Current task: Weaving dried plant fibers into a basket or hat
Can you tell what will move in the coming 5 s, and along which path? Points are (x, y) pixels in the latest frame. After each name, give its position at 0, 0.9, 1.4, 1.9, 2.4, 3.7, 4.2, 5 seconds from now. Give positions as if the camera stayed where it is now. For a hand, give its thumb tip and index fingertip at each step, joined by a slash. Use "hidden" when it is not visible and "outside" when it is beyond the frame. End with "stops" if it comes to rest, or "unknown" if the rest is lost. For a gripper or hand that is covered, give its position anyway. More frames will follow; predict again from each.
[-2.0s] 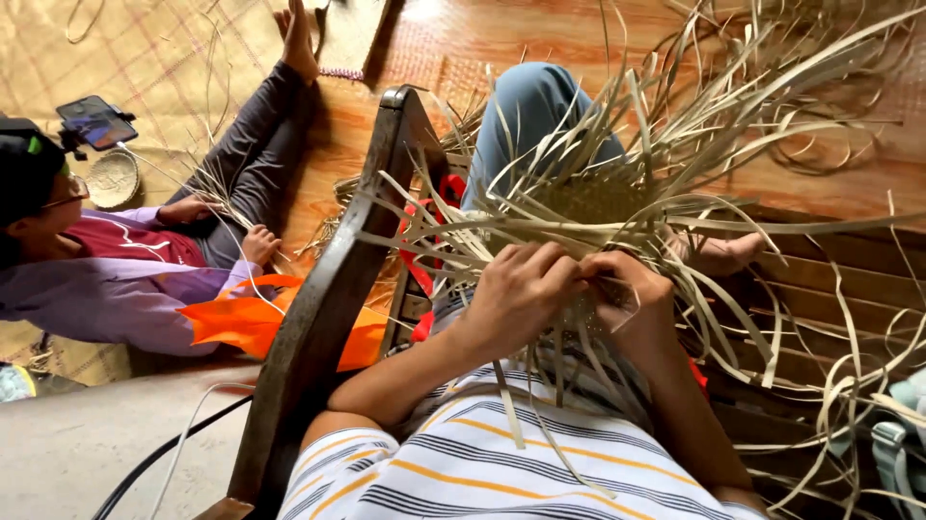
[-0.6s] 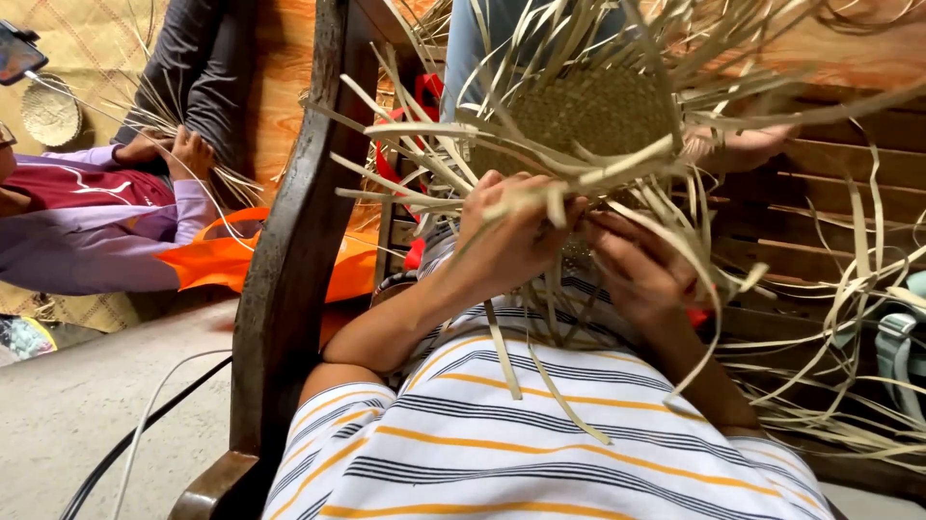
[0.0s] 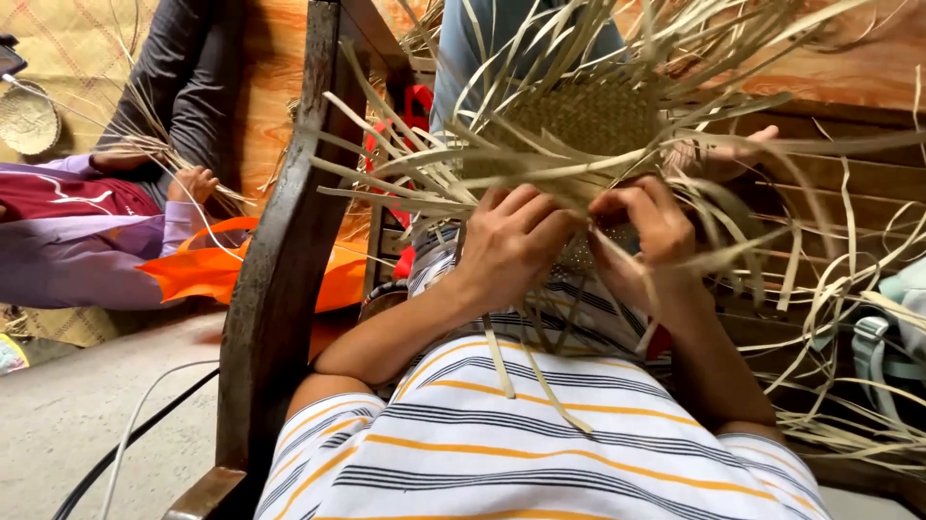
left hand: (572, 217)/(575, 218) (564, 206)/(560, 210) (566, 197)/(560, 190) (563, 185)/(557, 171) (580, 203)/(575, 193) (560, 217)/(567, 217) (568, 207)/(574, 204) (568, 205)/(557, 212)
right hand: (588, 216)/(591, 207) (576, 192)/(584, 172) (565, 219)/(563, 219) (576, 225)/(572, 210) (597, 192)/(600, 189) (567, 217)/(583, 206) (577, 220)/(584, 208) (595, 198)/(590, 191)

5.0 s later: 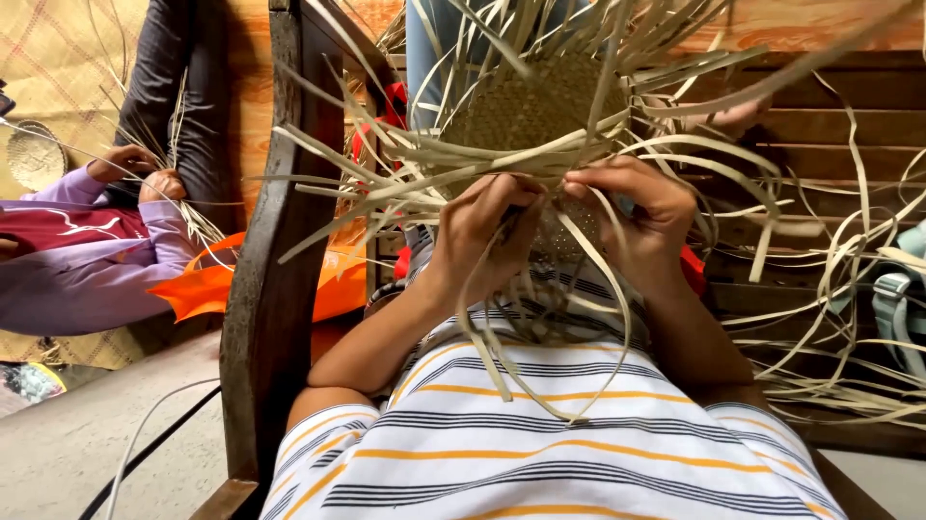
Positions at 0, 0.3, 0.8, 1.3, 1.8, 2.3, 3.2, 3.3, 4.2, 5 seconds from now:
left hand: (542, 197)/(531, 205) (534, 196)/(521, 204) (529, 208)/(531, 206) (551, 215)/(560, 214) (548, 196)/(530, 197) (562, 210)/(571, 207) (563, 201)/(570, 189) (560, 195)/(566, 183) (550, 203)/(545, 207) (572, 208)/(566, 200)
right hand: (570, 187)/(565, 180) (546, 238)/(538, 237) (554, 247)/(542, 223) (568, 191)/(578, 181) (566, 227)/(561, 232) (569, 226)/(572, 197) (580, 203)/(593, 187) (584, 198)/(592, 181) (565, 229)/(561, 225) (592, 206)/(608, 204)

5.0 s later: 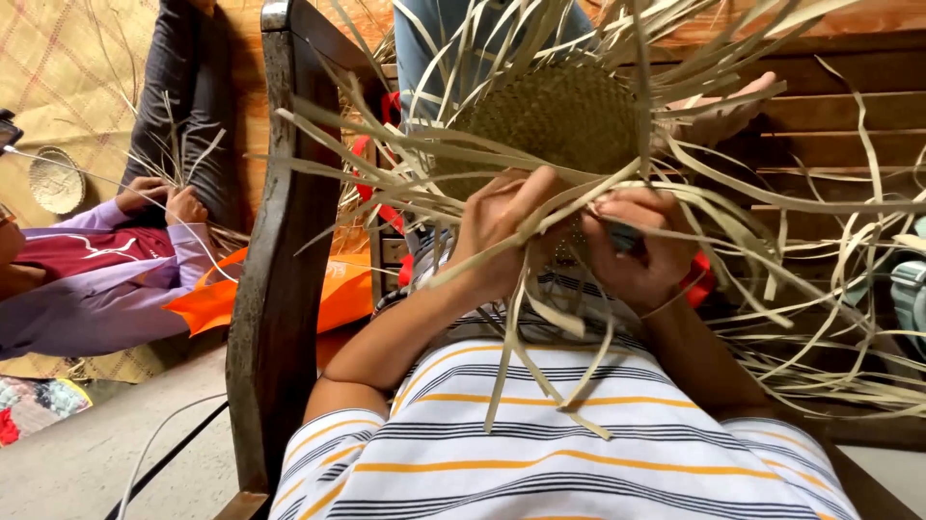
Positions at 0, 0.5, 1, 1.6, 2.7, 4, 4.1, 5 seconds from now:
partly woven straw basket: (544, 153) (538, 150) (540, 152) (510, 151) (507, 169) (524, 156) stops
left hand: (563, 215)/(556, 207) (564, 202)/(552, 200) (566, 208)/(554, 193) (210, 258)/(165, 285) (518, 193)/(508, 195) (545, 182)/(542, 178) (549, 186)/(548, 181) (538, 185)/(531, 186)
right hand: (584, 211)/(600, 208) (574, 211)/(583, 197) (570, 231)/(577, 209) (512, 215)/(506, 197) (524, 228)/(520, 218) (565, 192)/(562, 184) (566, 185)/(566, 177) (536, 215)/(538, 219)

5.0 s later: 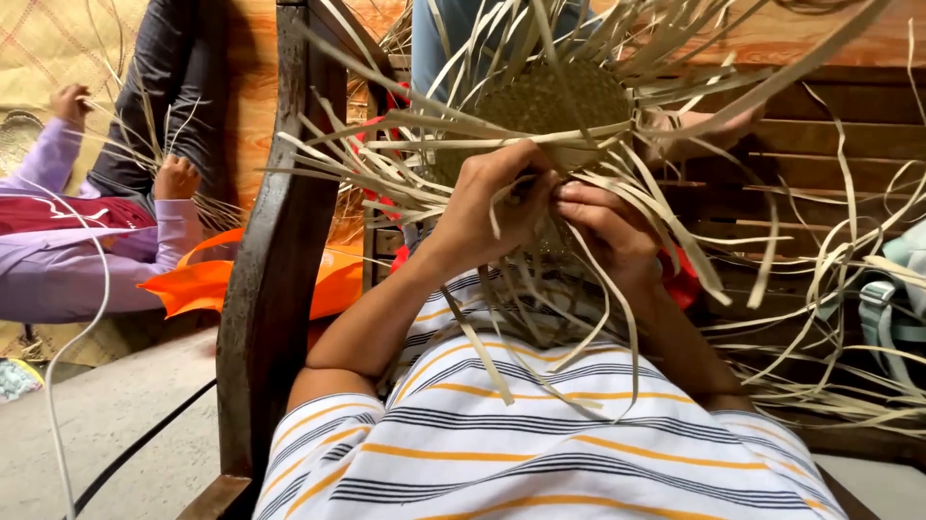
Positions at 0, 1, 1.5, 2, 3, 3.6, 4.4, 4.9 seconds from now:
partly woven straw basket: (544, 147) (475, 188) (520, 172) (543, 174) (520, 144) (521, 153) (532, 159) (529, 160)
left hand: (553, 179)/(546, 179) (521, 219)/(529, 206) (569, 165)/(572, 133) (572, 106)/(576, 55) (514, 167)/(510, 159) (526, 182)/(520, 176) (532, 191)/(531, 189) (537, 192)/(532, 186)
right hand: (549, 208)/(550, 212) (533, 216)/(537, 213) (582, 225)/(606, 200) (484, 290)/(481, 267) (553, 171)/(558, 154) (532, 204)/(534, 202) (544, 214)/(561, 210) (551, 187)/(548, 179)

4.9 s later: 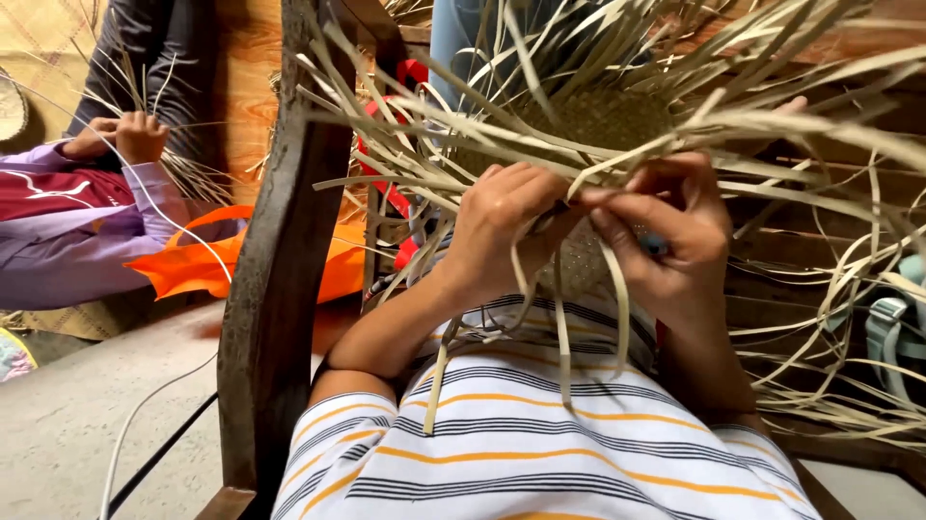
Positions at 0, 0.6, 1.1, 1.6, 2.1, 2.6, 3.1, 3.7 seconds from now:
partly woven straw basket: (572, 173) (590, 167) (592, 174) (590, 178) (600, 171) (582, 177) stops
left hand: (576, 207)/(573, 203) (585, 204)/(574, 205) (574, 203)/(563, 183) (601, 220)/(594, 203) (596, 210)/(575, 202) (585, 223)/(592, 212) (588, 226)/(586, 224) (590, 221)/(581, 218)
right hand: (595, 205)/(592, 197) (590, 223)/(605, 226) (566, 251)/(576, 238) (621, 203)/(631, 188) (600, 226)/(611, 208) (601, 229)/(604, 207) (602, 247)/(621, 254) (606, 211)/(609, 188)

